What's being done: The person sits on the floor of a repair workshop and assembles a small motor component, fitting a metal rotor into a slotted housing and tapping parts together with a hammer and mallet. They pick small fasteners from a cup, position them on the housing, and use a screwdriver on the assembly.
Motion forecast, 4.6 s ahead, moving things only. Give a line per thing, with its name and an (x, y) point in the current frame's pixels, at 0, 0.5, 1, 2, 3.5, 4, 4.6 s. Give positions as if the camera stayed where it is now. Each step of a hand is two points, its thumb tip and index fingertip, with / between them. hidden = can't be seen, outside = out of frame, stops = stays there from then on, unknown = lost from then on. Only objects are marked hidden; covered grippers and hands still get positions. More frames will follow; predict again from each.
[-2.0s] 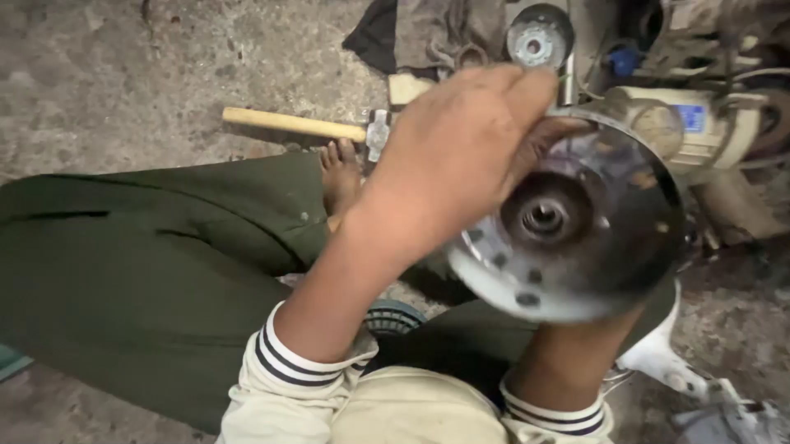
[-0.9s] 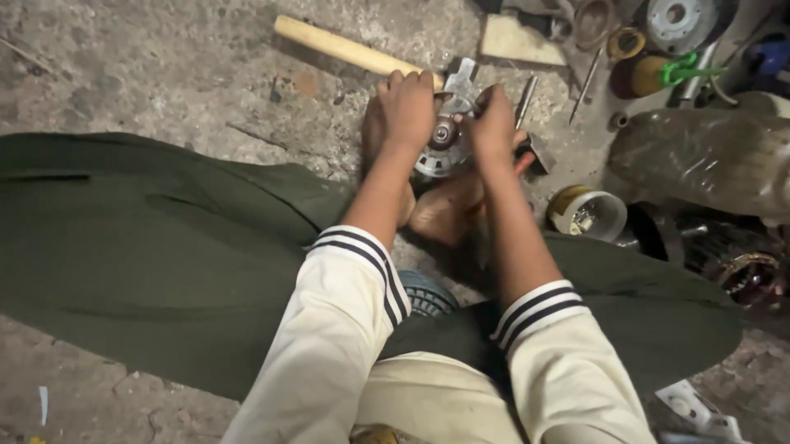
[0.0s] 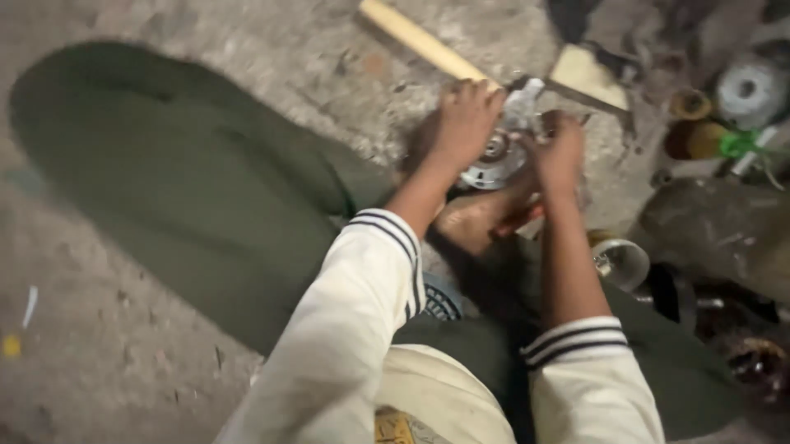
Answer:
red-handled hammer: (523, 218) (523, 218) (523, 218) (602, 194) (592, 210) (620, 233) (553, 187)
short steel punch rod: (583, 138) (583, 138) (544, 141) (480, 146) (502, 123) (486, 129) (506, 133)
left hand: (490, 114)/(492, 93) (497, 73)/(485, 73) (575, 138)/(582, 107) (517, 138)/(514, 125) (521, 126)/(516, 117) (523, 130)/(517, 114) (516, 134)/(520, 118)
right hand: (519, 140)/(543, 128) (564, 147)/(578, 147) (587, 116)/(607, 103) (591, 204)/(579, 216) (583, 240)/(563, 263) (618, 261)/(586, 277) (550, 230)/(547, 224)

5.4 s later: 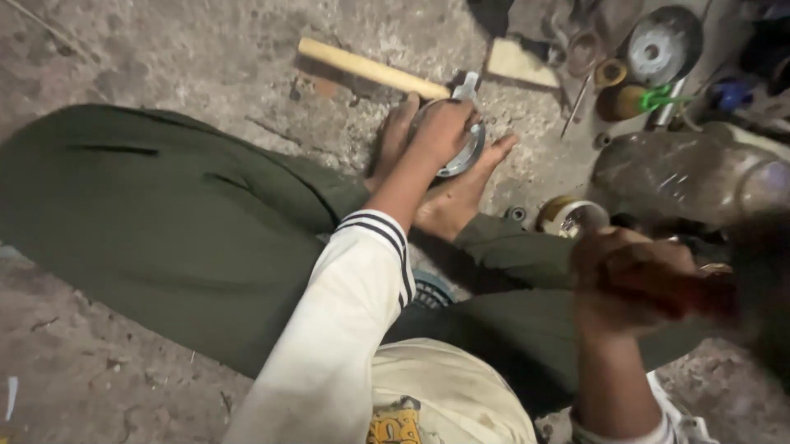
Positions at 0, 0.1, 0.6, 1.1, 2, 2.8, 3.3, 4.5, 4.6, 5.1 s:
round slotted metal motor housing: (454, 141) (456, 135) (466, 137) (453, 144) (446, 141) (468, 134) (466, 123) (493, 124) (507, 126) (536, 172)
red-handled hammer: (704, 294) (517, 185) (567, 238) (551, 204) (504, 161) (593, 180) stops
short steel punch rod: (465, 119) (463, 118) (455, 113) (475, 144) hidden (604, 171) stops
left hand: (468, 128)/(468, 116) (467, 124)/(469, 114) (465, 97)/(462, 110) (464, 134)/(465, 124) (461, 123)/(463, 113) (498, 165)/(488, 154) (453, 134)/(435, 111) (471, 154)/(481, 149) (497, 155)/(501, 142) (516, 134)/(522, 141)
right hand: (514, 197)/(504, 212) (509, 203)/(503, 213) (572, 247)/(545, 272) (549, 243)/(537, 253) (514, 187)/(499, 211) (671, 255)/(670, 252) (610, 216)/(610, 206) (618, 226)/(624, 220) (632, 222)/(642, 215) (562, 192)/(564, 181)

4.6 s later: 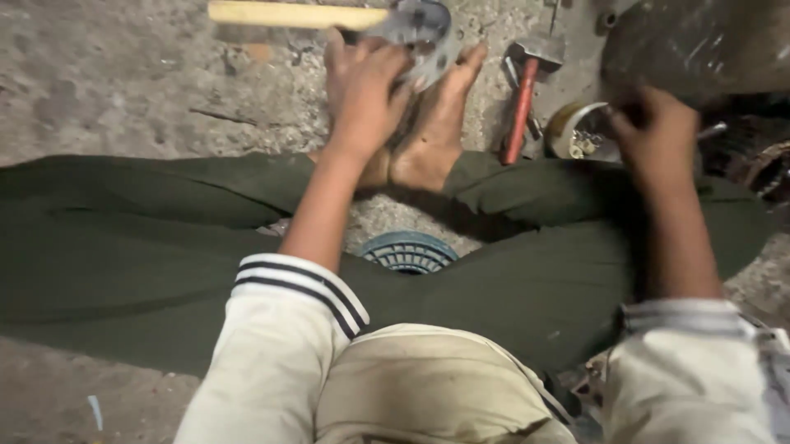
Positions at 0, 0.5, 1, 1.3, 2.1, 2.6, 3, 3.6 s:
round slotted metal motor housing: (411, 43) (440, 93) (446, 91) (439, 96) (433, 97) (392, 113) (408, 106) (411, 104)
left hand: (412, 83)/(411, 66) (394, 51)/(411, 58) (427, 58)/(426, 79) (428, 62)/(422, 83) (422, 70)/(416, 89) (372, 92)/(356, 68) (385, 78)/(375, 55) (401, 80)/(379, 46)
right hand: (615, 117)/(626, 106) (465, 111)/(460, 97) (476, 100)/(476, 89) (465, 99)/(474, 89) (459, 108)/(463, 97) (396, 110)/(398, 65) (422, 82)/(421, 50) (423, 86)/(428, 56)

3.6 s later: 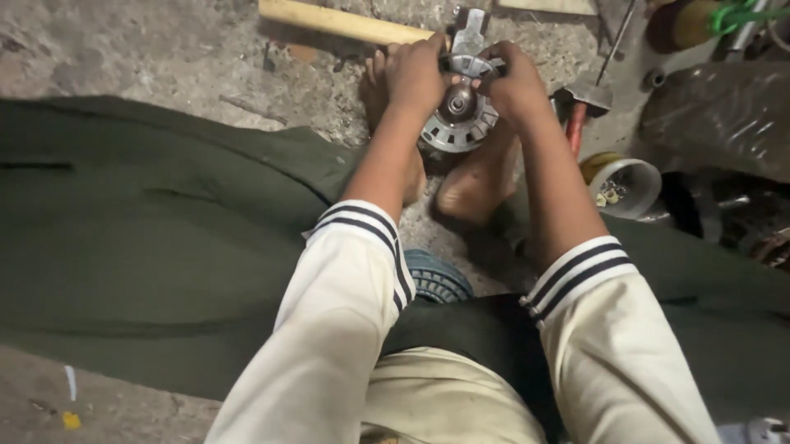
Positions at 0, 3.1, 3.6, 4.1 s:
round slotted metal motor housing: (459, 104) (468, 104) (469, 111) (470, 117)
right hand: (475, 88)/(484, 59) (510, 96)/(513, 79) unknown

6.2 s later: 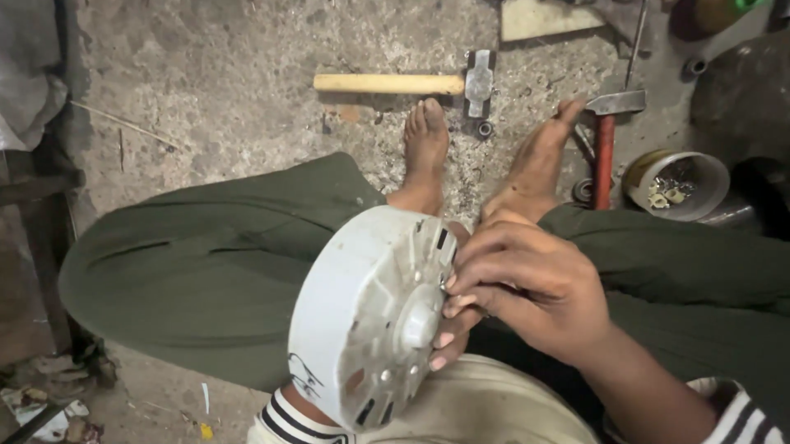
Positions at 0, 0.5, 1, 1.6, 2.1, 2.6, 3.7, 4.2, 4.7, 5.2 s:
round slotted metal motor housing: (374, 317) (400, 332) (512, 331) (486, 290) (484, 295) (473, 292) (492, 293) (486, 261) (467, 169) (473, 170)
left hand: (433, 116)/(455, 121) (454, 139)/(448, 121) (467, 306)/(472, 261) (466, 278)/(467, 253) (469, 284)/(468, 269) (460, 292)/(464, 272) (468, 291)/(467, 273) (455, 256)/(454, 214) (449, 148)/(435, 124) (456, 136)/(437, 104)
right hand: (468, 297)/(463, 283) (490, 302)/(489, 287) (579, 262)/(504, 276) (493, 269)/(487, 235) (487, 275)/(482, 246) (485, 273)/(483, 244) (523, 288)/(523, 260) (516, 257)/(507, 217) (485, 151)/(492, 129) (480, 147)/(493, 125)

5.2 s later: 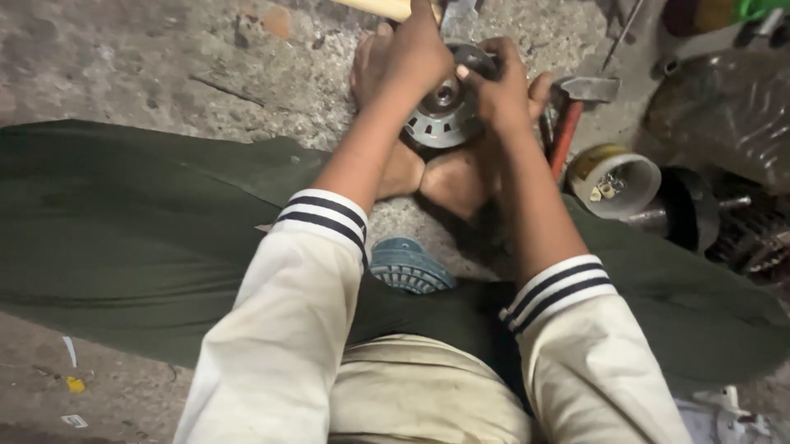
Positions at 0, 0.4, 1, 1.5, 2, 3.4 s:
round slotted metal motor housing: (447, 96) (444, 97) (442, 88) (438, 86) (437, 81) (436, 88)
left hand: (438, 50)/(423, 3) (431, 59)/(422, 21) (434, 55)/(424, 32) (434, 52)/(419, 32) (426, 45)/(427, 25) (427, 18)/(424, 21)
right hand: (458, 71)/(478, 48) (457, 73)/(478, 49) (456, 70)/(479, 46) (452, 60)/(474, 39) (450, 64)/(474, 45) (479, 24)/(496, 25)

